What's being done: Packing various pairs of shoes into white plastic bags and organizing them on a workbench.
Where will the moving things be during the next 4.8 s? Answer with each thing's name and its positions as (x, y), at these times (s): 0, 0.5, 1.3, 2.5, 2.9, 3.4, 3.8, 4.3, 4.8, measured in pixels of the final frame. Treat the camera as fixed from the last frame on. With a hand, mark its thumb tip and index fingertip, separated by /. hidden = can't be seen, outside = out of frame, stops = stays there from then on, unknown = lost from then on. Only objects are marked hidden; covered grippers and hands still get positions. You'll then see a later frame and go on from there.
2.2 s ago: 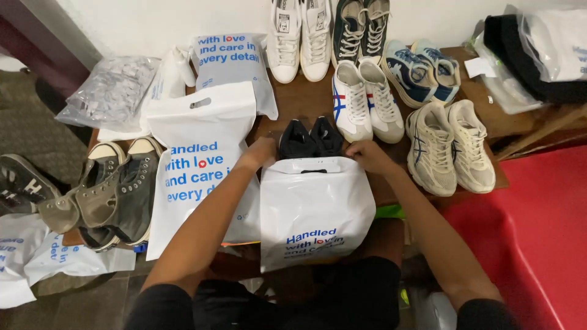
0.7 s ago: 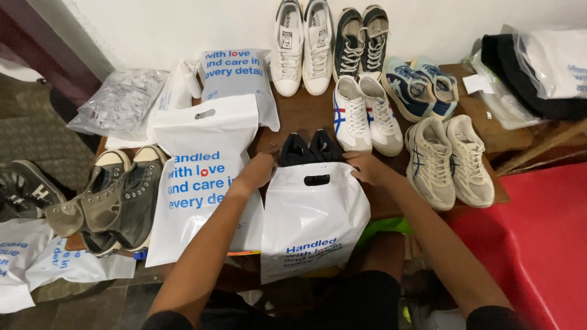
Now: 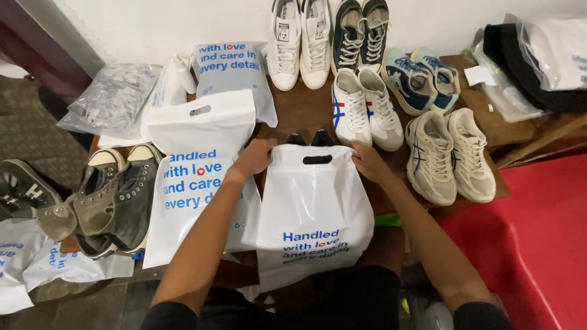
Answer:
white printed plastic bag: (314, 211) (310, 199) (310, 194) (320, 114) (319, 102) (322, 113) (314, 115) (336, 138) (316, 164)
left hand: (269, 153)/(279, 146) (265, 150)/(273, 151) (266, 122)/(274, 128) (255, 33)/(236, 28) (256, 28)/(235, 13) (278, 47)/(286, 41) (270, 44)/(274, 50) (253, 95)/(271, 92) (265, 100)/(262, 99)
right hand: (351, 155)/(345, 141) (359, 151)/(353, 145) (360, 124)/(351, 122) (436, 13)/(424, 28) outside/(422, 16) (432, 11)/(415, 21) (385, 56)/(379, 60) (439, 96)/(437, 96) (344, 84)/(350, 85)

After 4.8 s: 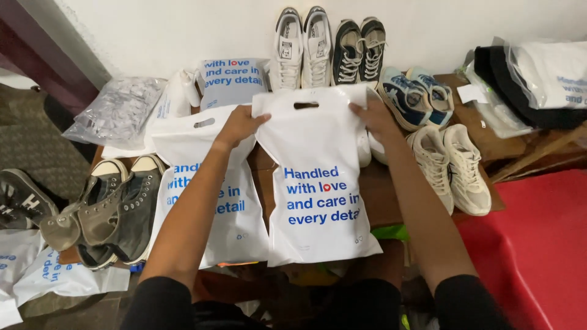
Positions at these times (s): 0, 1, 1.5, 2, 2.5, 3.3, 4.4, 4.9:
white printed plastic bag: (317, 176) (321, 183) (322, 186) (317, 185) (312, 180) (296, 163) (299, 164) (301, 164)
pair of white sneakers with red and blue stripes: (370, 147) (370, 147) (370, 147) (370, 147) (370, 147) (370, 147) (368, 122) (367, 120)
left hand: (270, 115)/(266, 114) (268, 127)/(263, 124) (267, 125)/(263, 124) (263, 123)/(260, 121) (258, 120)/(255, 118) (273, 119)/(254, 97) (325, 175)/(315, 159) (327, 172)/(317, 157)
right hand: (345, 100)/(350, 101) (270, 129)/(266, 114) (297, 120)/(295, 114) (351, 118)/(349, 111) (356, 116)/(363, 100) (322, 189)/(331, 175) (366, 99)/(378, 90) (359, 108)/(360, 113)

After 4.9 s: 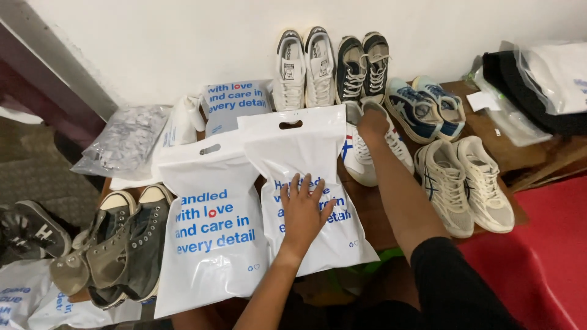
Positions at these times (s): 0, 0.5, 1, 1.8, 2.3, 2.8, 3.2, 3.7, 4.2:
white printed plastic bag: (307, 191) (302, 190) (297, 197) (297, 197) (297, 197) (312, 196) (349, 165) (359, 117) (373, 118)
pair of white sneakers with red and blue stripes: (374, 145) (383, 134) (323, 191) (202, 228) (209, 215) (214, 208) (218, 204) (218, 200) (214, 207)
left hand: (335, 199)/(324, 182) (337, 198)/(318, 175) (266, 154)/(268, 140) (239, 220)/(190, 187) (237, 214)/(193, 188) stops
right hand: (365, 124)/(366, 129) (389, 114)/(393, 109) (316, 140)/(326, 139) (199, 176)/(207, 175) (292, 160)/(304, 134) (334, 132)/(335, 139) (389, 88)/(386, 84) (383, 65)/(375, 42) (346, 161)/(343, 151)

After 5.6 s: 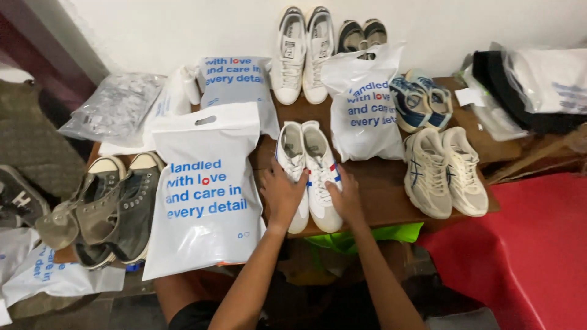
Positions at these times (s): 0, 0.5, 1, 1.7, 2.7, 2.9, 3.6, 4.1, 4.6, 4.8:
white printed plastic bag: hidden hidden hidden (168, 98) (166, 93) (166, 91) (161, 94) (171, 96) (169, 90) (166, 85)
left hand: (307, 170)/(272, 158) (292, 176)/(278, 154) (217, 136)/(209, 142) (165, 145)/(163, 125) (145, 128)/(155, 118) (153, 132)/(158, 132) (153, 138)/(156, 142) (166, 135)/(164, 136) (161, 120)/(168, 109) (151, 118)/(156, 113)
right hand: (326, 183)/(337, 167) (349, 181)/(351, 171) (346, 169)/(350, 161) (153, 115)/(188, 105) (173, 118)/(172, 119) (166, 113)/(169, 113) (170, 109)/(177, 102) (183, 121)/(186, 117) (177, 112)/(178, 100) (157, 96)/(169, 93)

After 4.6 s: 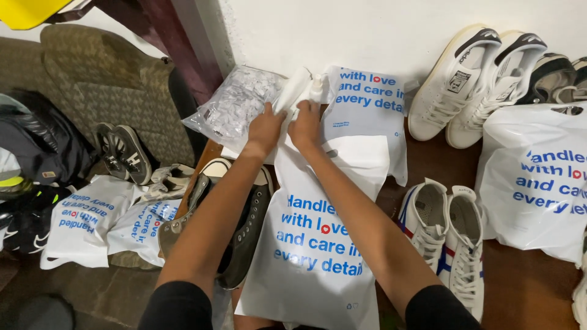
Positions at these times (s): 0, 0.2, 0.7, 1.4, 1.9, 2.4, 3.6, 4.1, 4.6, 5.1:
white printed plastic bag: (293, 94) (290, 87) (294, 95) (278, 106) (297, 101) (291, 109) (296, 70) (362, 43) (523, 87) (575, 208)
left hand: (276, 125)/(286, 114) (267, 121)/(272, 116) (267, 128)/(253, 108) (238, 92)/(239, 80) (269, 122)/(266, 104) (292, 158)/(291, 151) (277, 130)/(277, 117) (268, 133)/(273, 121) (262, 91)/(266, 83) (422, 193)/(386, 182)
right hand: (295, 121)/(300, 107) (278, 99)/(288, 95) (286, 106)/(301, 97) (274, 114)/(281, 113) (278, 116)/(278, 116) (296, 126)/(300, 129) (308, 62)/(311, 37) outside outside outside

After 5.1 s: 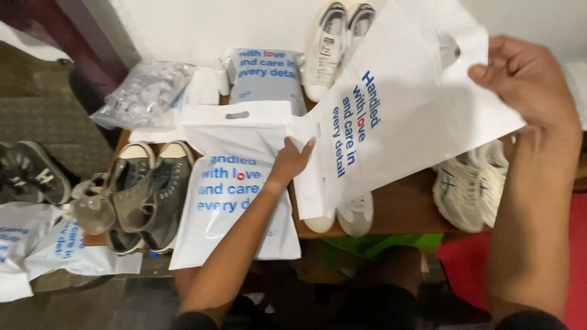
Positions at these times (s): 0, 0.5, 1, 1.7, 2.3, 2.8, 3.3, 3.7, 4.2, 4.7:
white printed plastic bag: (390, 115) (375, 153) (300, 192) (292, 201) (289, 196) (296, 202) (294, 219) (344, 254) (340, 239) (348, 295)
left hand: (313, 140)/(291, 142) (278, 145)/(270, 150) (222, 202)/(215, 215) (362, 148)/(343, 155) (340, 174)/(347, 187) (334, 169)/(332, 150) (346, 186)/(338, 162) (402, 238)/(380, 202) (336, 240)/(337, 230) (312, 259)/(315, 255)
right hand: (467, 72)/(468, 58) (466, 153)/(473, 145) (394, 160)/(394, 159) (364, 181)/(358, 175) (366, 169)/(367, 165) (389, 186)/(387, 181) (360, 230)/(356, 227) (415, 219)/(410, 235) (408, 234)/(402, 227) (404, 267)/(398, 265)

